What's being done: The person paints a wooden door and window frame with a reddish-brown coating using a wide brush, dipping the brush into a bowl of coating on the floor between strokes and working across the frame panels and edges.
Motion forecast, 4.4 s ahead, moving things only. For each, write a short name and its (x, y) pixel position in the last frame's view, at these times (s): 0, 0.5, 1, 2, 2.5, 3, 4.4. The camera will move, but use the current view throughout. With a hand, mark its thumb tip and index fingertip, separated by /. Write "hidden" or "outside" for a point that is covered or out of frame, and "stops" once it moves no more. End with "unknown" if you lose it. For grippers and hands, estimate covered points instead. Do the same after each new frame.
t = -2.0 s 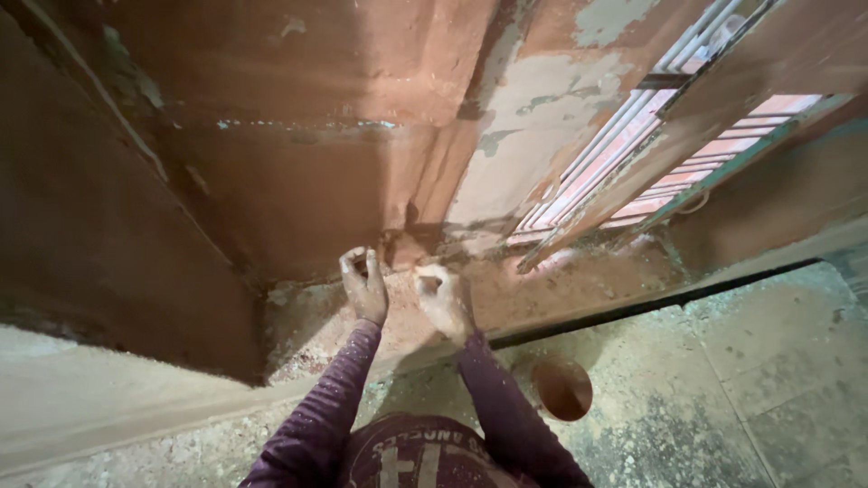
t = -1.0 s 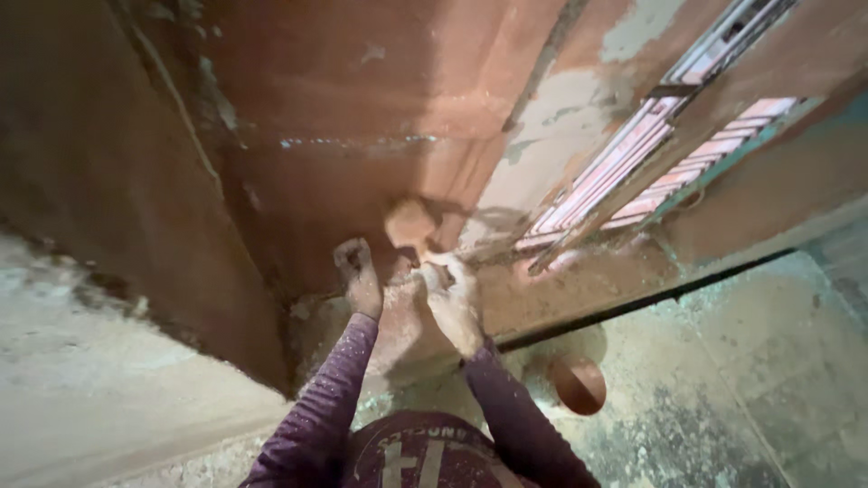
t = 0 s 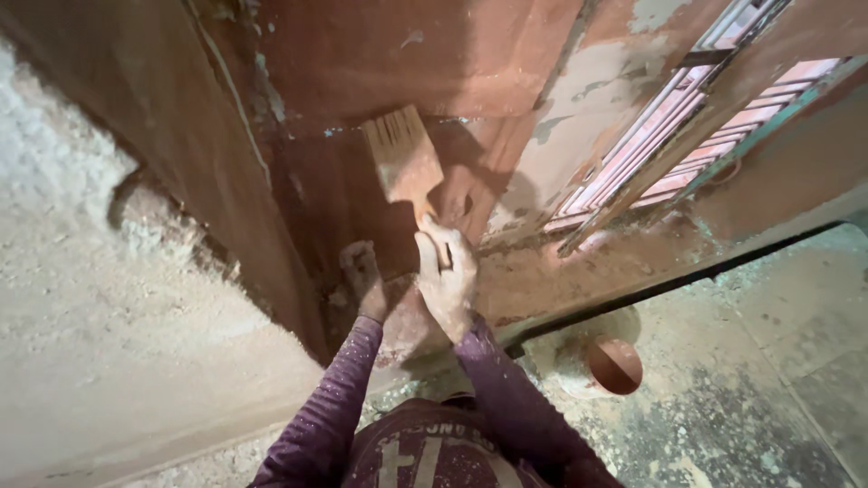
wide wooden paintbrush: (411, 176) (435, 186) (468, 278) (472, 264) (475, 258) (482, 242) (499, 209)
left hand: (390, 255)/(382, 247) (370, 266)/(365, 261) (397, 261)/(394, 257) (423, 251)/(423, 250) (431, 248)/(430, 248) (437, 245)/(435, 247) (430, 257)/(427, 257)
right hand: (418, 247)/(421, 236) (438, 252)/(439, 243) (458, 283)/(458, 276) (478, 267)/(478, 259) (478, 261)/(478, 257) (480, 256)/(481, 253) (500, 248)/(502, 240)

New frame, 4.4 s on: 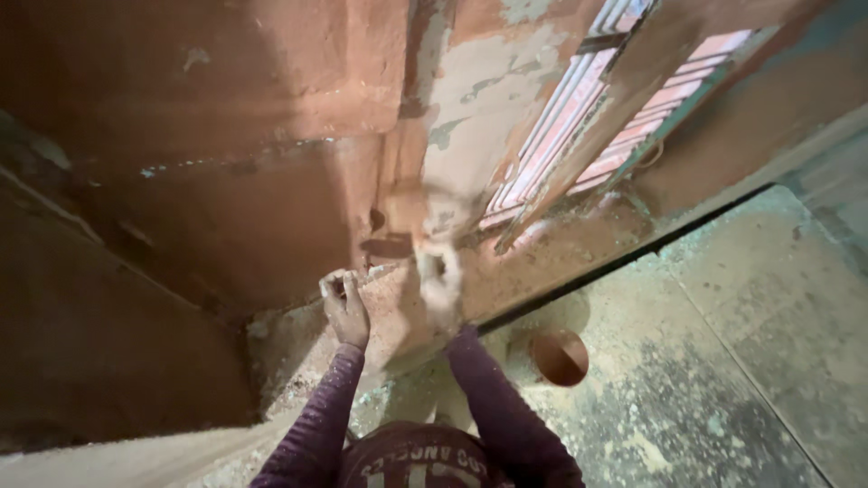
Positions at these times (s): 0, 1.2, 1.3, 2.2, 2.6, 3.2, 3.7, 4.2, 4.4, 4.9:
wide wooden paintbrush: (411, 220) (569, 389) (582, 399) (553, 374) (549, 362) (562, 373) (572, 406) (573, 413) (582, 412) (577, 391)
left hand: (348, 275)/(346, 275) (521, 358)/(514, 354) (527, 366)/(518, 360) (550, 367)/(544, 357) (541, 354)/(535, 346) (556, 371)/(557, 357) (562, 406)/(556, 394) (567, 424)/(565, 408) (556, 425)/(553, 406) (489, 400)/(483, 392)
right hand: (416, 262)/(417, 253) (556, 397)/(569, 398) (566, 405)/(582, 405) (554, 383)/(555, 377) (539, 355)/(548, 358) (572, 384)/(568, 373) (581, 438)/(582, 414) (583, 454)/(582, 446) (594, 458)/(593, 452) (602, 425)/(596, 423)

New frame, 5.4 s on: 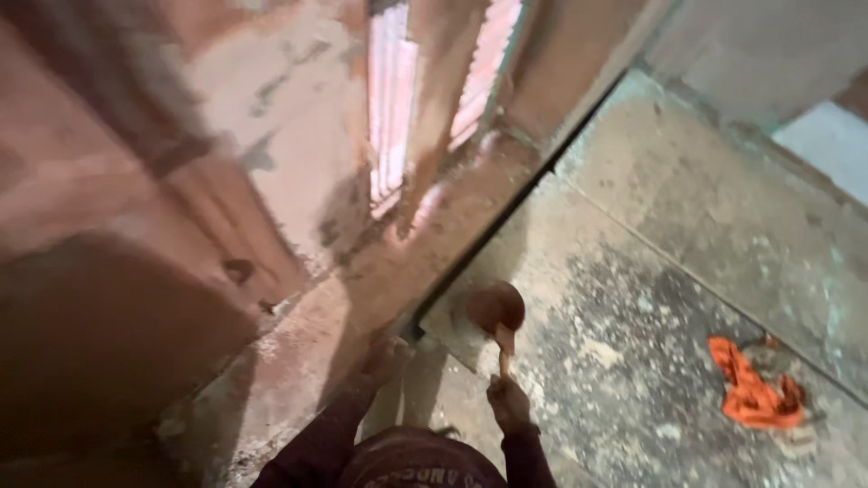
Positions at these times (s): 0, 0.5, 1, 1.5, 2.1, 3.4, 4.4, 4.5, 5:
wide wooden paintbrush: (505, 346) (392, 244) (354, 262) (276, 154) (272, 145) (309, 228) (306, 223) (317, 254) (312, 249)
left hand: (419, 348)/(410, 339) (414, 301)/(415, 303) (367, 302)/(372, 305) (325, 316)/(337, 318) (322, 318)/(333, 318) (309, 314)/(320, 311) (307, 311)/(319, 309) (305, 311)/(316, 309) (302, 309)/(312, 305)
right hand: (497, 366)/(494, 368) (417, 344)/(412, 326) (377, 313)/(368, 299) (317, 223)/(318, 198) (321, 219)/(316, 190) (327, 257)/(325, 235) (334, 266)/(332, 245) (332, 278)/(330, 259) (333, 274)/(333, 257)

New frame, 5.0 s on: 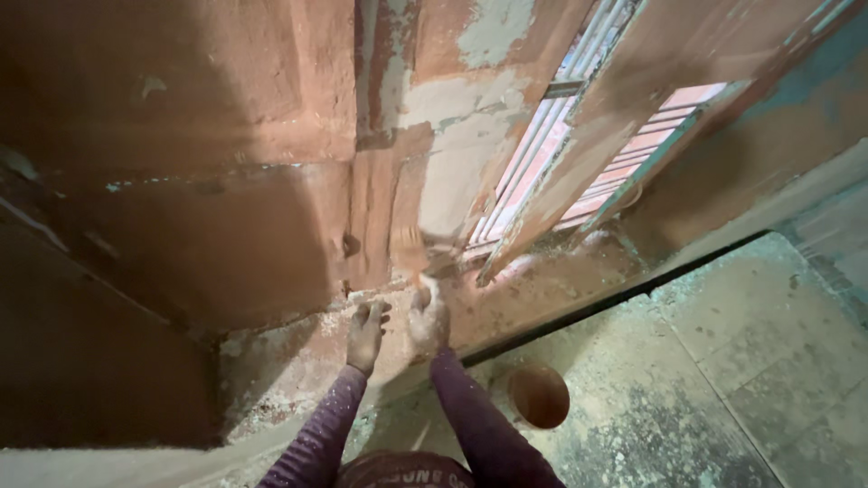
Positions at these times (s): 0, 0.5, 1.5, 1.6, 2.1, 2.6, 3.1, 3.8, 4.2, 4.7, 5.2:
wide wooden paintbrush: (411, 260) (412, 215) (424, 240) (409, 257) (414, 279) (414, 247) (408, 269) (419, 200) (416, 225) (405, 288) (413, 242)
right hand: (417, 288)/(423, 274) (423, 259)/(431, 242) (424, 288)/(430, 271) (415, 290)/(422, 274) (413, 308)/(420, 294) (418, 286)/(426, 267) (412, 289)/(422, 270) (421, 254)/(431, 237) (422, 269)/(430, 251) (406, 295)/(413, 274) (420, 276)/(427, 259)

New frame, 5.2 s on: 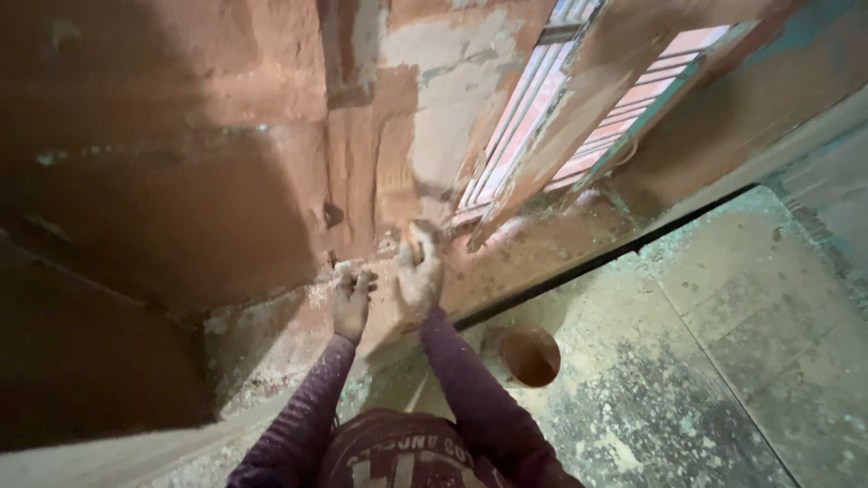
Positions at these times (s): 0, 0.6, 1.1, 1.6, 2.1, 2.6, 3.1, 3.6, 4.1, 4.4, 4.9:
wide wooden paintbrush: (400, 207) (398, 234) (404, 236) (419, 140) (405, 172) (407, 192) (400, 256) (391, 246) (401, 175) (399, 206) (376, 246)
left hand: (364, 273)/(370, 276) (354, 284)/(359, 287) (353, 277)/(358, 279) (358, 275)/(363, 278) (355, 268)/(360, 270) (363, 270)/(369, 271) (357, 271)/(362, 272) (357, 272)/(362, 272) (357, 274)/(362, 275) (348, 271)/(354, 270) (345, 271)/(351, 271)
right hand: (408, 243)/(415, 225) (402, 269)/(408, 252) (404, 270)/(411, 257) (423, 213)/(433, 189) (413, 230)/(422, 207) (408, 237)/(418, 216) (399, 270)/(408, 260) (402, 251)/(407, 232) (413, 228)/(423, 202) (409, 238)/(418, 214) (388, 254)/(394, 235)

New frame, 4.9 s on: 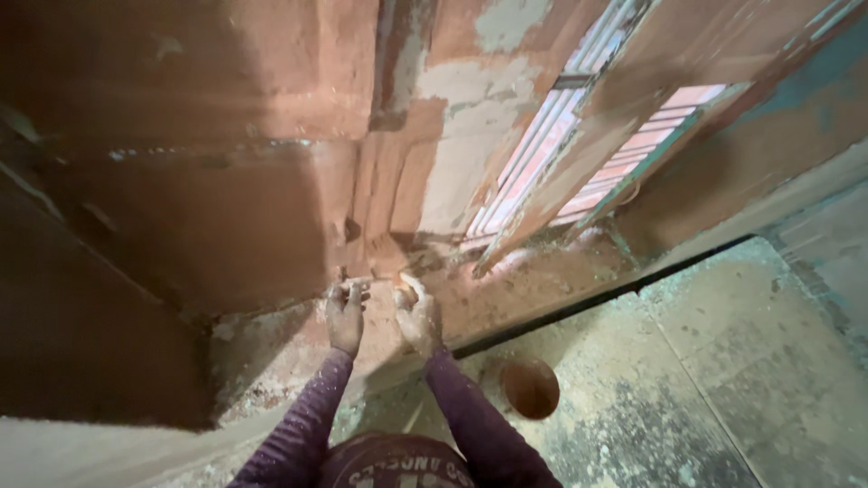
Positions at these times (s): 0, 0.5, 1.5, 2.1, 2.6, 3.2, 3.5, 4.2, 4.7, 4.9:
wide wooden paintbrush: (391, 263) (380, 248) (394, 191) (392, 179) (387, 202) (398, 169) (417, 175) (407, 163) (397, 171) (397, 163)
left hand: (356, 287)/(361, 288) (350, 290)/(353, 291) (348, 299)/(353, 300) (358, 304)/(364, 307) (355, 307)/(362, 308) (351, 301)/(355, 301) (354, 299)/(358, 297) stops
right hand: (401, 272)/(408, 254) (392, 261)/(404, 239) (394, 245)/(406, 221) (399, 241)/(411, 217) (400, 236)/(411, 213) (399, 228)/(411, 205) (412, 229)/(430, 202) (418, 239)/(417, 196) (410, 239)/(421, 212) (408, 246)/(405, 207)

